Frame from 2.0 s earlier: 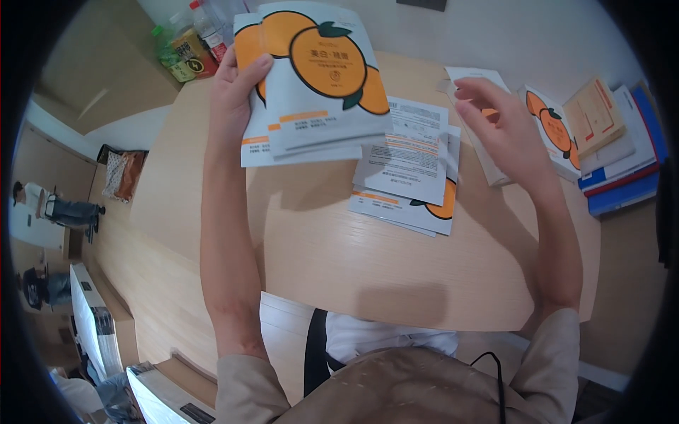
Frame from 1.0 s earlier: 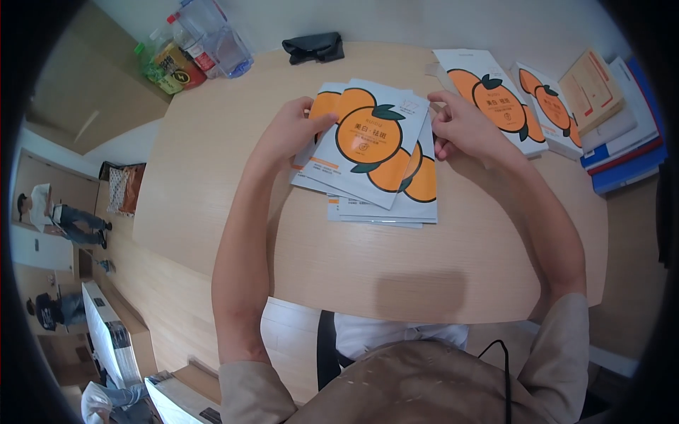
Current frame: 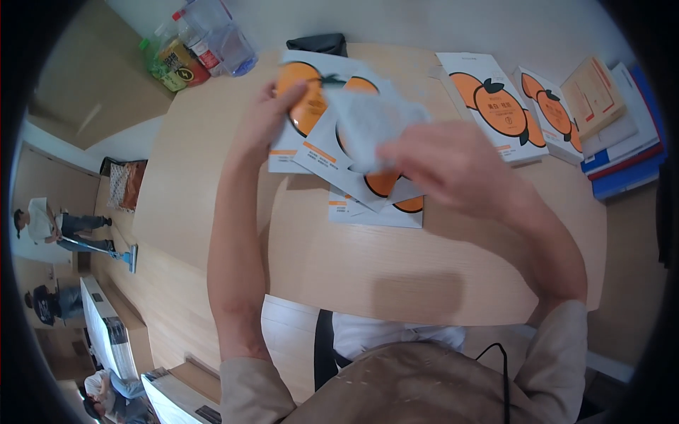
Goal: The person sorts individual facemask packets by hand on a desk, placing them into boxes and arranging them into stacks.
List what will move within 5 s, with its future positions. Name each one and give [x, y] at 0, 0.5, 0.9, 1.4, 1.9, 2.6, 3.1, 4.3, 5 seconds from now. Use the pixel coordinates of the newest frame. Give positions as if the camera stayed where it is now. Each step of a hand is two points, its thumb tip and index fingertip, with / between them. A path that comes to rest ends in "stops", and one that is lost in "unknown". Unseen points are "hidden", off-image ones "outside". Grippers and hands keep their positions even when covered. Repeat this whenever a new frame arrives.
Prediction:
stack of orange-print facemask packets: [350, 129] [387, 152] [368, 152] [357, 142] [356, 128] [342, 141] [368, 145] [353, 176] [372, 92]
left hand: [303, 81]/[299, 83] [349, 178]/[353, 157] [333, 129]/[315, 107] [335, 103]/[333, 94] [327, 98]/[308, 66] [292, 121]/[293, 101] [299, 121]/[310, 75] [383, 183]/[394, 136] [366, 104]/[368, 101]
right hand: [419, 142]/[401, 133] [510, 47]/[481, 34] [411, 205]/[393, 135] [399, 190]/[381, 130] [400, 188]/[379, 121] [459, 136]/[428, 124] [447, 103]/[436, 90] [504, 42]/[495, 38] [457, 66]/[446, 49]

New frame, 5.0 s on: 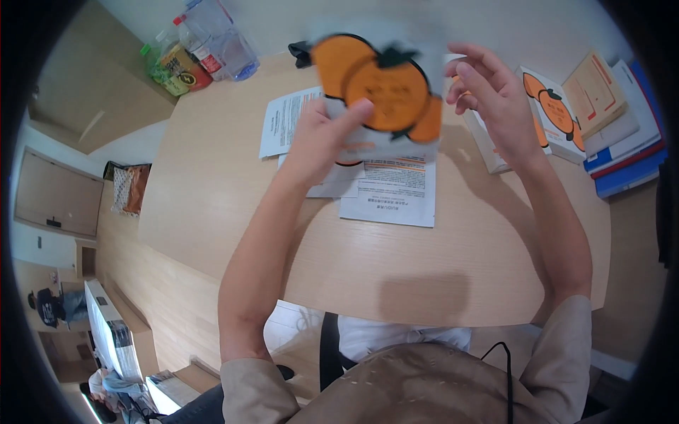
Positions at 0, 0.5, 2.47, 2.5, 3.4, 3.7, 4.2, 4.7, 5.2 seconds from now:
stack of orange-print facemask packets: [377, 95] [326, 84] [400, 106] [399, 106] [287, 58] [285, 64] [282, 57] [301, 68] [379, 99]
left hand: [371, 108]/[372, 104] [318, 90]/[321, 87] [393, 126]/[391, 114] [396, 129]/[392, 115] [280, 74]/[275, 66] [282, 77]/[280, 70] [282, 74]/[275, 66] [299, 80]/[296, 74] [382, 121]/[369, 104]
right hand: [460, 69]/[449, 51] [414, 226]/[387, 183] [425, 113]/[423, 79] [426, 113]/[423, 80] [375, 185]/[365, 141] [376, 192]/[368, 156] [425, 167]/[417, 156] [486, 69]/[476, 69] [429, 116]/[435, 110]

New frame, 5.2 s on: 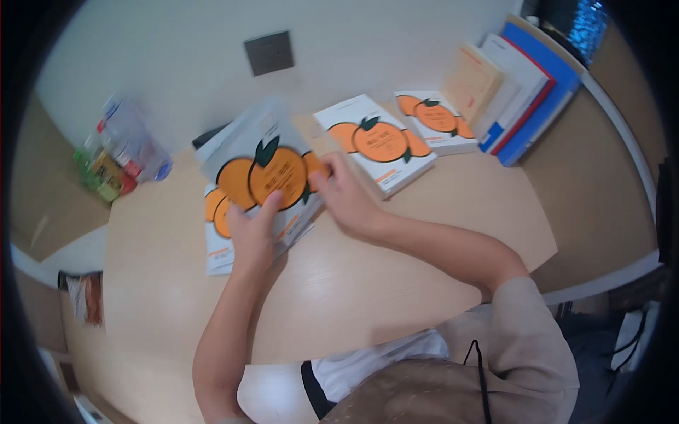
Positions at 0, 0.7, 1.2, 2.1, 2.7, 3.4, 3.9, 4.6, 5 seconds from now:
stack of orange-print facemask packets: [267, 175] [287, 187] [283, 184] [227, 173] [179, 176] [201, 182] [245, 174] [156, 183] [173, 181]
left hand: [274, 193]/[262, 181] [294, 212]/[286, 199] [286, 213]/[276, 195] [231, 189]/[228, 178] [182, 185]/[178, 180] [200, 189]/[198, 183] [218, 179]/[235, 179] [162, 188]/[158, 179] [175, 189]/[168, 181]
right hand: [311, 174]/[316, 166] [312, 206]/[306, 186] [312, 210]/[303, 180] [303, 228]/[298, 190] [284, 265]/[262, 221] [328, 153]/[320, 163] [300, 200]/[289, 193] [291, 264]/[264, 223] [293, 259]/[287, 243]

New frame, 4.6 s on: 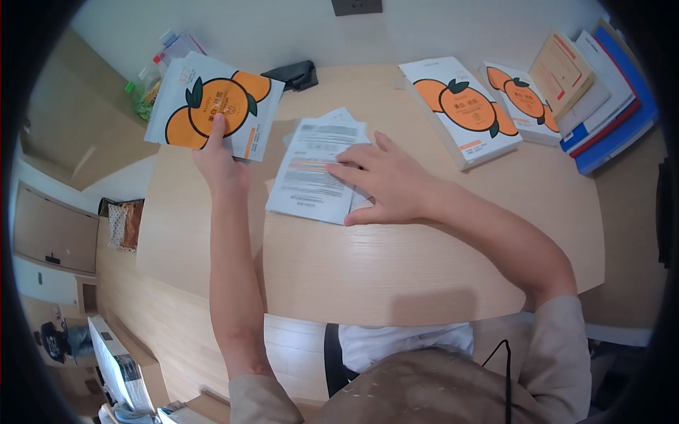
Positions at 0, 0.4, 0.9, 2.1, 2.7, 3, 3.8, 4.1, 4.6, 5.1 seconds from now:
stack of orange-print facemask packets: [215, 109] [235, 110] [359, 124] [321, 125] [346, 116] [349, 116] [350, 111] stops
left hand: [222, 114]/[218, 106] [237, 118]/[230, 110] [362, 147]/[353, 132] [296, 121]/[316, 115] [352, 156]/[347, 135] [359, 156]/[355, 135] [358, 151]/[344, 126] [358, 155]/[348, 134] [357, 154]/[352, 136] [355, 156]/[345, 130]
right hand: [350, 218]/[331, 168] [355, 213]/[352, 194] [404, 93]/[401, 111] [365, 158]/[349, 134] [370, 142]/[371, 107] [371, 143]/[375, 107] [373, 135]/[378, 112] [375, 133]/[385, 107] [374, 135]/[382, 117] [375, 128]/[385, 110]

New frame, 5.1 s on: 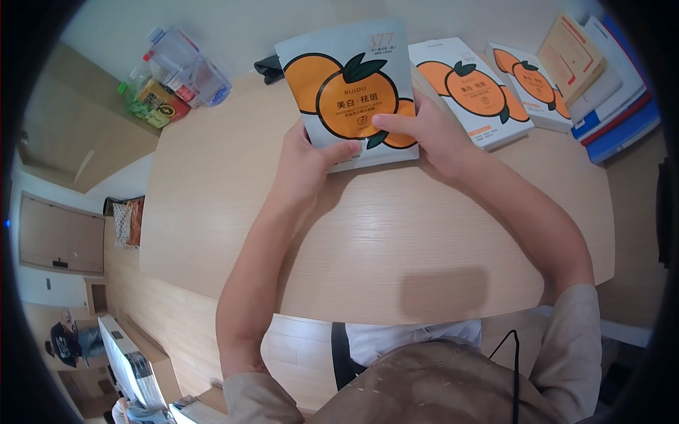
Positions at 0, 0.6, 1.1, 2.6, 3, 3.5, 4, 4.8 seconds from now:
stack of orange-print facemask packets: [352, 98] [360, 100] [368, 74] [322, 143] outside outside outside outside
white facemask box with orange print: [473, 93] [473, 93] [473, 93] [429, 149] [388, 124] [438, 164] [441, 170] [431, 173]
left hand: [356, 145]/[344, 117] [363, 132]/[347, 111] [307, 106]/[316, 99] [304, 131]/[306, 112] [280, 133]/[309, 113] [357, 198]/[421, 195] [352, 188]/[420, 194] [337, 187]/[388, 128]
right hand: [377, 114]/[387, 94] [379, 117]/[372, 109] [388, 99]/[387, 85] [346, 190]/[339, 160] [577, 4]/outside unknown

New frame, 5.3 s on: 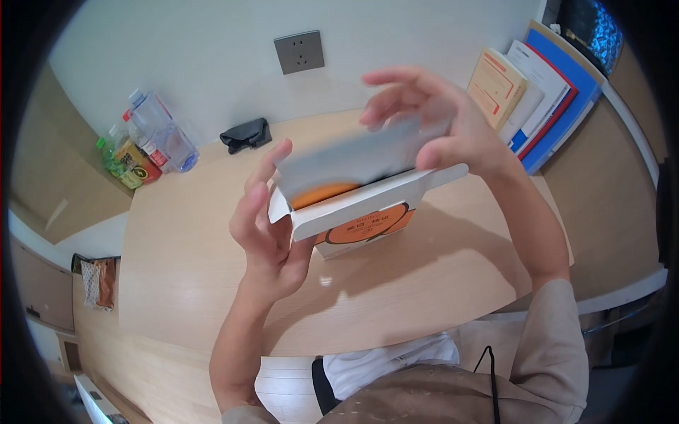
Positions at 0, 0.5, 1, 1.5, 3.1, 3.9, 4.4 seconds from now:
white facemask box with orange print: [361, 215] [360, 205] [359, 206] [355, 198] [379, 131] stops
left hand: [308, 215]/[255, 173] [310, 217]/[248, 169] [314, 193]/[281, 137] [294, 139]/[301, 140] [312, 187]/[308, 175] stops
right hand: [403, 161]/[371, 89] [494, 128]/[453, 95] [404, 147]/[392, 131] [392, 115]/[368, 132] [339, 215]/[334, 173] [332, 242]/[322, 208] [331, 241]/[322, 209]

